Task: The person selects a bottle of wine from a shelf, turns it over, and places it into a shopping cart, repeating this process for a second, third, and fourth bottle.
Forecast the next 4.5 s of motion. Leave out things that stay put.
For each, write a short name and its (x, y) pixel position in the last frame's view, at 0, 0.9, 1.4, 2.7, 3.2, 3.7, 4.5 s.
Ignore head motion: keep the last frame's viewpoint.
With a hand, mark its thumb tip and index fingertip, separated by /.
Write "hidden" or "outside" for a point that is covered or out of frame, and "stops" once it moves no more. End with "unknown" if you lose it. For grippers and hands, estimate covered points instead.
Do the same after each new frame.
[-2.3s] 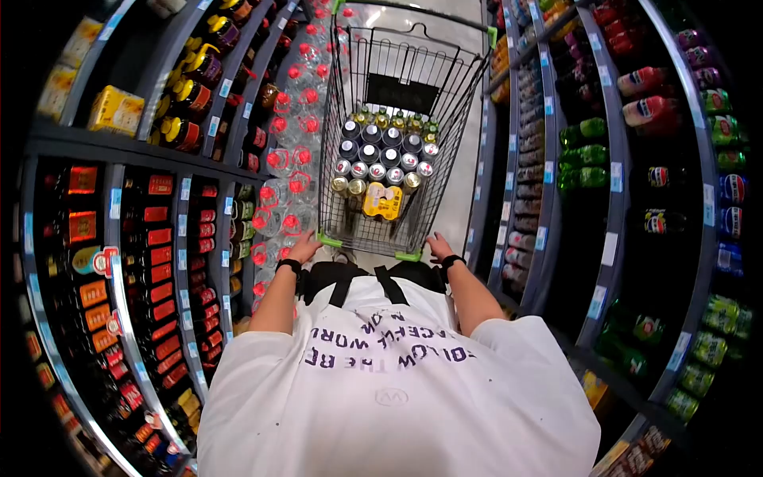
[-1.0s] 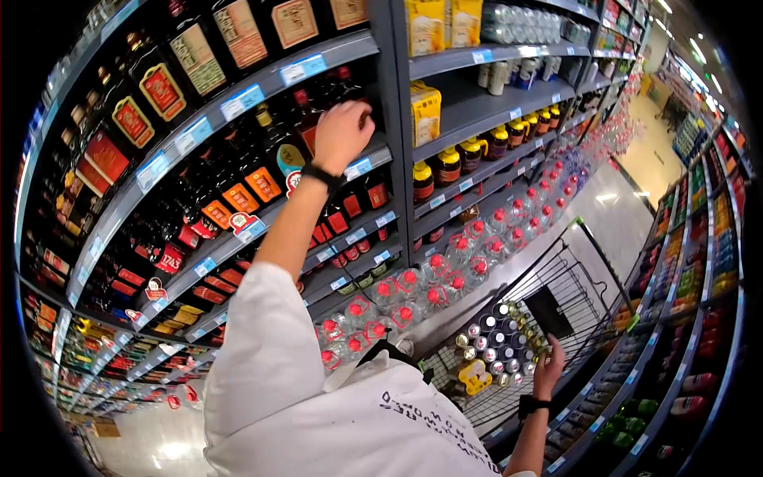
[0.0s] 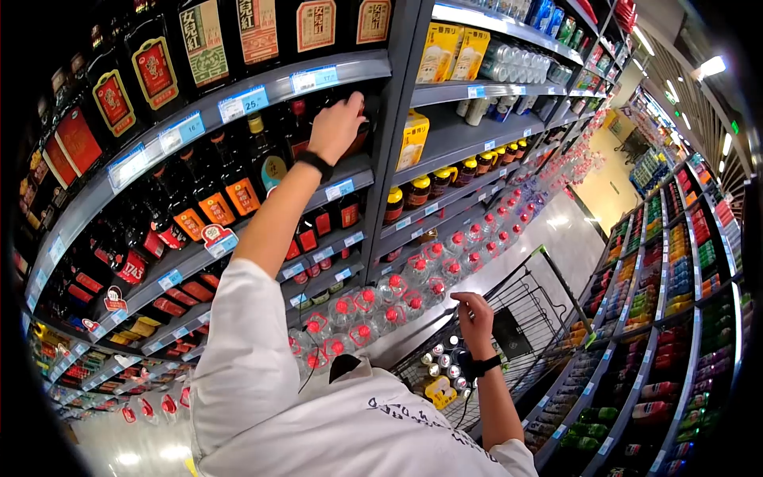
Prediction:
red-capped amber wine bottle with red label: (355, 129) (481, 324) (524, 394) (551, 427) (537, 421) stops
left hand: (362, 114)/(356, 103) (532, 264)/(533, 253) (547, 401)/(569, 386) (554, 447)/(559, 433) (542, 443)/(543, 425) (540, 448)/(539, 423) (544, 424)/(542, 413)
right hand: (463, 300)/(456, 293) (501, 364)/(472, 333) (550, 422)/(527, 397) (553, 466)/(536, 445) (534, 453)/(528, 438) (546, 458)/(531, 446) (540, 448)/(529, 432)

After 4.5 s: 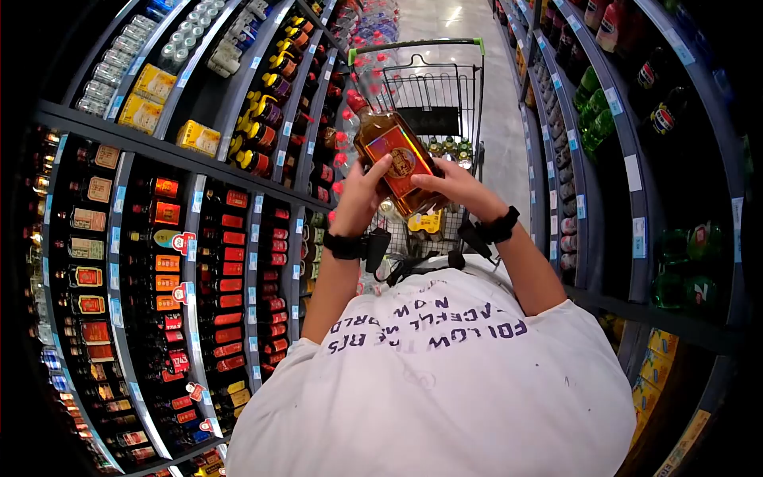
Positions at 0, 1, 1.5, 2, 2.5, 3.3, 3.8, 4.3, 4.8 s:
red-capped amber wine bottle with red label: (395, 159) (428, 201) (454, 204) (459, 211) (457, 215) (460, 203) (450, 208) stops
left hand: (383, 151)/(388, 145) (424, 198)/(424, 184) (454, 202)/(452, 195) (462, 204)/(461, 196) (457, 204)/(460, 202) (453, 203)/(456, 200) (408, 202)/(406, 195) (237, 243)/(237, 242) (135, 208)/(129, 204)
right hand: (416, 174)/(414, 172) (443, 206)/(445, 201) (451, 209)/(451, 211) (452, 212)/(449, 215) (451, 218)/(450, 220) (441, 219)/(439, 219) (462, 230)/(459, 230) (343, 210)/(339, 210) (232, 234)/(233, 234)

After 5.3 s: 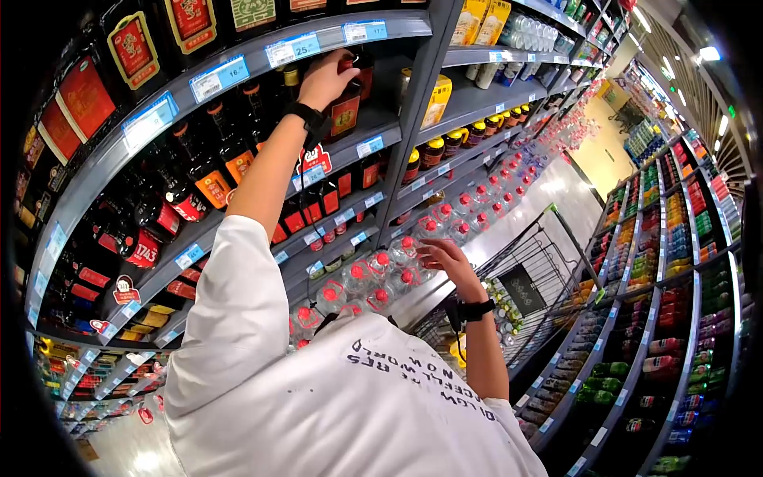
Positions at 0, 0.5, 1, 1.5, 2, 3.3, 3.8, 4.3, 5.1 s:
red-capped amber wine bottle with red label: (342, 109) (411, 152) (445, 257) (447, 265) (433, 271) (432, 270) (433, 271) (450, 270) (471, 293)
left hand: (358, 65)/(347, 53) (402, 100)/(403, 76) (439, 185)/(450, 176) (434, 202)/(454, 207) (408, 207)/(428, 216) (421, 207)/(442, 221) (430, 208)/(451, 220) (448, 202)/(468, 215) (469, 221)/(486, 237)
right hand: (433, 244)/(421, 238) (438, 240)/(433, 216) (453, 298)/(448, 273) (457, 301)/(453, 284) (431, 313)/(437, 288) (469, 427)/(498, 426) (470, 425)/(509, 420) (456, 325)/(496, 275) (484, 328)/(482, 309)

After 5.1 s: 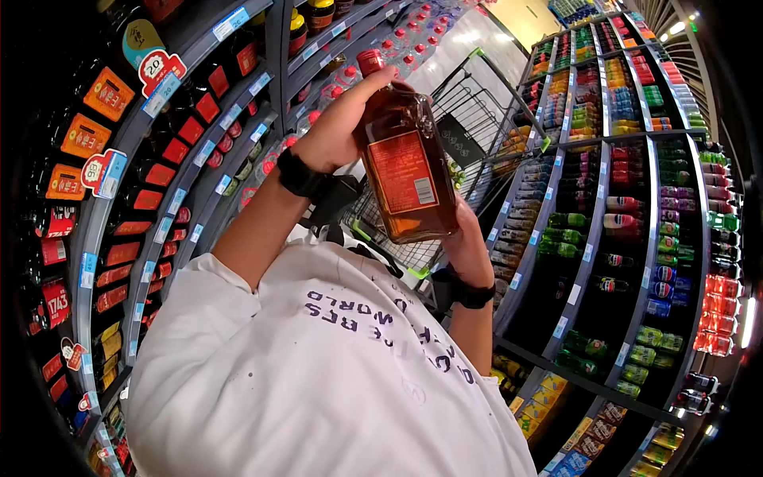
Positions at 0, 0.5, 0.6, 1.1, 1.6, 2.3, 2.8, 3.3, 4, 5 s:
red-capped amber wine bottle with red label: (404, 161) (406, 171) (404, 173) (399, 177) (412, 187) (426, 231) (447, 245) (449, 245) (433, 236) (425, 234)
left hand: (383, 67)/(412, 86) (385, 81)/(416, 101) (382, 86)/(410, 103) (378, 98)/(394, 113) (411, 110)/(419, 120) (424, 187)/(419, 183) (465, 243)/(463, 235) (470, 236)/(467, 228) (439, 236)/(437, 230) (439, 225)/(432, 223)
right hand: (437, 210)/(425, 181) (451, 210)/(433, 192) (455, 208)/(432, 198) (411, 226)/(429, 190) (416, 241)/(428, 203) (461, 250)/(425, 239) (449, 252)/(434, 250) (452, 242)/(441, 241) (445, 238)/(434, 238) (434, 242)/(422, 242)

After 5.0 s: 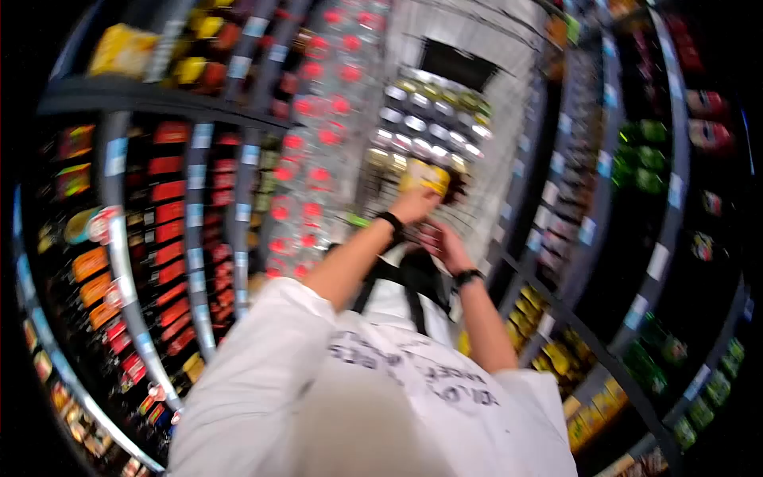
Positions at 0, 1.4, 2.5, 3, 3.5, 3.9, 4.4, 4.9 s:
gold-capped wine bottle with yellow and teal label: (79, 227) (75, 218) (212, 266) (320, 270) (354, 275) (377, 288) (375, 310) (384, 305)
left hand: (438, 195)/(435, 191) (45, 228)/(51, 231) (105, 286)/(124, 270) (258, 209)/(283, 211) (285, 221)/(318, 216) (272, 286)/(320, 283) (301, 335)/(338, 332) (319, 349)/(354, 373)
right hand: (437, 219)/(427, 219) (85, 270)/(92, 269) (248, 335)/(229, 285) (321, 331)/(335, 298) (377, 347)/(376, 313) (436, 363)/(412, 316) (433, 384)/(435, 347) (457, 342)/(429, 320)

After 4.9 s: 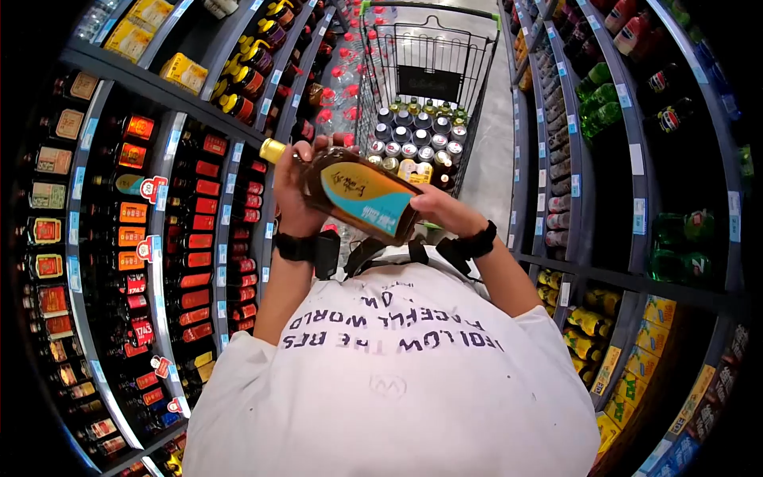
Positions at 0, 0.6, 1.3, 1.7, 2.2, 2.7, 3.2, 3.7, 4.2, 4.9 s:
gold-capped wine bottle with yellow and teal label: (355, 193) (333, 197) (332, 200) (330, 199) (346, 209) (345, 203) (352, 227) (347, 217) (350, 220) (391, 178)
left hand: (287, 142)/(305, 158) (280, 156)/(295, 164) (271, 152)/(292, 164) (269, 168)/(289, 175) (285, 150)/(301, 161) (295, 153)/(304, 168) (286, 165)/(310, 173) (288, 166)/(303, 178) (296, 177)/(312, 178) (381, 175)/(375, 167)
right hand: (409, 195)/(389, 194) (370, 232)/(361, 164) (382, 192)/(376, 183) (377, 227)/(373, 182) (396, 207)/(381, 205) (383, 245)/(380, 184) (400, 244)/(380, 233) (385, 221)/(383, 210) (386, 214)/(388, 222) (392, 218)/(400, 208)

